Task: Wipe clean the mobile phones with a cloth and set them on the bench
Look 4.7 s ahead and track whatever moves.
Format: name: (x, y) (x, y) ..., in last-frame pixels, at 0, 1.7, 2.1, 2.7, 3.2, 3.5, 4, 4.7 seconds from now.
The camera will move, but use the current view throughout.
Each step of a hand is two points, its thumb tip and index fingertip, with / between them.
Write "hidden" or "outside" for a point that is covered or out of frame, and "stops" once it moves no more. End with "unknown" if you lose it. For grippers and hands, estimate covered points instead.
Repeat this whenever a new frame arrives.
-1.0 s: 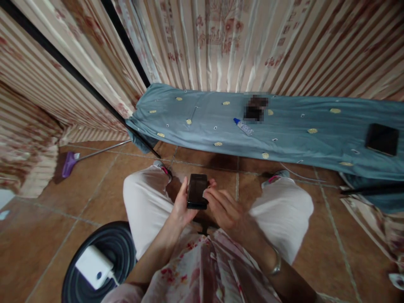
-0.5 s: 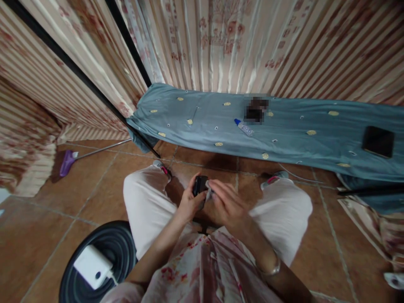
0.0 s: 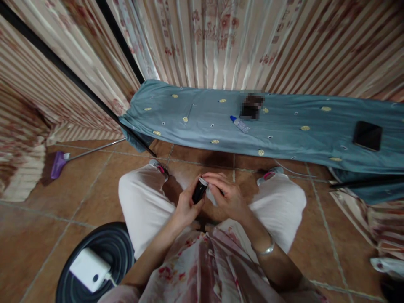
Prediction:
black flip phone: (199, 191) (199, 195) (192, 187) (198, 188) (198, 189) (196, 188) (198, 182) (197, 189)
small light gray cloth: (206, 186) (209, 180) (205, 188) (216, 184) (200, 179) (199, 183) (212, 195) (196, 171)
left hand: (203, 199)/(202, 175) (201, 188)/(200, 182) (189, 178)/(194, 175) (189, 176)/(200, 177) (196, 178)/(197, 178) (194, 178)/(192, 179) (189, 173)/(191, 169) (192, 176)/(196, 172)
right hand: (211, 184)/(200, 180) (212, 177)/(204, 170) (206, 194)/(198, 179) (221, 185)/(214, 175) (204, 189)/(196, 176) (205, 195)/(194, 183) (206, 192)/(207, 180) (202, 186)/(193, 171)

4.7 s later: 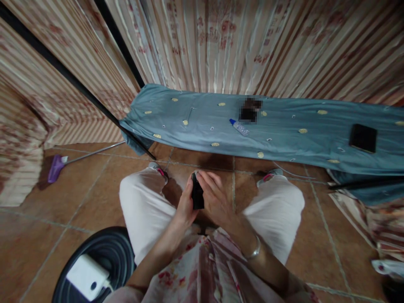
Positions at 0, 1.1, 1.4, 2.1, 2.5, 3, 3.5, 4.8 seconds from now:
black flip phone: (198, 192) (200, 189) (201, 190) (202, 190) (202, 190) (201, 191) (204, 193) (195, 184)
small light gray cloth: (197, 174) (202, 175) (203, 173) (191, 195) (204, 174) (208, 179) (208, 183) (190, 193)
right hand: (204, 189)/(194, 174) (210, 188)/(199, 173) (210, 186)/(200, 172) (202, 211)/(192, 196) (213, 189)/(203, 175) (216, 182)/(202, 176) (219, 187)/(205, 183) (197, 207)/(187, 195)

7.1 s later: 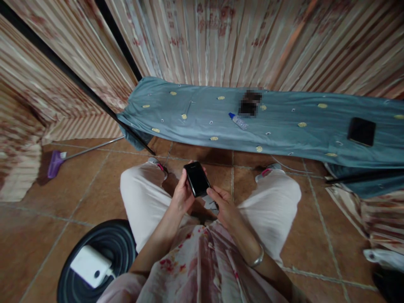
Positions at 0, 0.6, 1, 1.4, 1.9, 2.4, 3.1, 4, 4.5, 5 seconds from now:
black flip phone: (197, 179) (196, 182) (196, 185) (200, 187) (206, 189) (203, 188) (205, 187) (205, 191) (207, 183) (203, 181)
small light gray cloth: (210, 203) (210, 191) (209, 190) (225, 172) (227, 156) (201, 168) (210, 154) (211, 153) (217, 168) (201, 176)
left hand: (187, 167)/(195, 162) (185, 168)/(195, 168) (186, 170)/(197, 173) (194, 175)/(204, 180) (199, 184)/(211, 191) (199, 180)/(206, 183) (201, 180)/(210, 185) (202, 183)/(209, 186) (202, 179)/(211, 185) (199, 176)/(204, 181)
right hand: (207, 189)/(204, 191) (200, 196)/(203, 179) (203, 196)/(202, 182) (220, 172)/(218, 167) (231, 161)/(224, 148) (208, 185)/(199, 169) (215, 170)/(207, 154) (217, 159)/(207, 151) (219, 160)/(212, 160) (208, 182)/(200, 175)

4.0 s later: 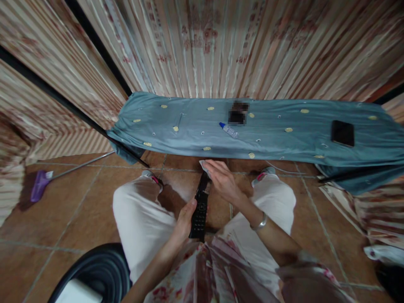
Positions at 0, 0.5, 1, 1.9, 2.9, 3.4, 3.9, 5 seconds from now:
black flip phone: (201, 206) (203, 198) (198, 196) (195, 198) (189, 199) (189, 197) (187, 191) (191, 195)
small light gray cloth: (205, 167) (211, 180) (195, 191) (193, 189) (184, 200) (182, 213) (185, 221) (203, 213)
left hand: (197, 199)/(205, 200) (196, 195)/(206, 199) (193, 192)/(200, 195) (189, 195)/(196, 195) (179, 198)/(195, 199) (178, 192)/(192, 193) (180, 195)/(190, 193) (186, 194)/(194, 191)
right hand: (211, 172)/(200, 164) (213, 173)/(206, 172) (202, 198)/(194, 191) (199, 196)/(190, 188) (193, 211)/(178, 200) (190, 221)/(177, 216) (188, 232)/(177, 223) (205, 205)/(197, 200)

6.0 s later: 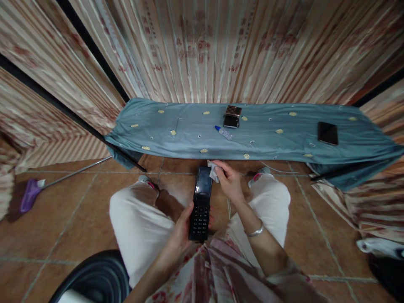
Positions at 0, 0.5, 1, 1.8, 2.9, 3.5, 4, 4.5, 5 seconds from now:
black flip phone: (201, 205) (197, 206) (195, 200) (192, 195) (191, 194) (189, 195) (192, 196) (193, 197) (198, 200)
small light gray cloth: (213, 171) (200, 173) (187, 189) (195, 193) (189, 196) (196, 196) (207, 195) (196, 193) (213, 182)
left hand: (196, 201)/(210, 206) (196, 201)/(205, 202) (186, 194)/(198, 201) (183, 196)/(195, 198) (180, 195)/(190, 197) (178, 194)/(193, 196) (179, 195)/(199, 198) (183, 197)/(194, 203) (188, 195)/(208, 204)
right hand: (216, 167)/(210, 163) (204, 177)/(195, 172) (197, 203)/(186, 195) (200, 197)/(190, 192) (195, 202)/(186, 196) (202, 200)/(194, 195) (210, 191)/(205, 188) (201, 198)/(192, 192) (214, 170)/(210, 169)

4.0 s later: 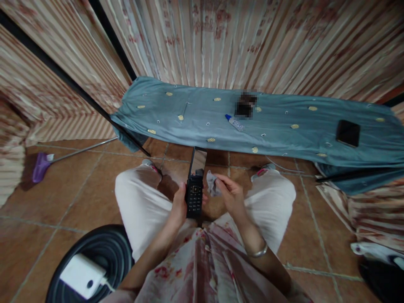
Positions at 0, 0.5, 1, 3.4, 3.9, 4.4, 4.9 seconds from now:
black flip phone: (196, 183) (197, 184) (202, 188) (227, 153) (239, 114) (241, 108) (242, 109)
small light gray cloth: (212, 183) (201, 181) (219, 171) (238, 173) (251, 125) (253, 118) (258, 121)
left hand: (184, 181)/(203, 186) (187, 183)/(198, 190) (193, 182)/(212, 192) (221, 148)/(219, 142) (235, 119)/(235, 110) (236, 113)/(236, 105) (233, 113)/(228, 105)
right hand: (216, 180)/(210, 177) (206, 186)/(197, 179) (221, 159)/(217, 158) (240, 152)/(236, 157) (250, 112)/(249, 117) (252, 108)/(250, 110) (260, 105)/(255, 113)

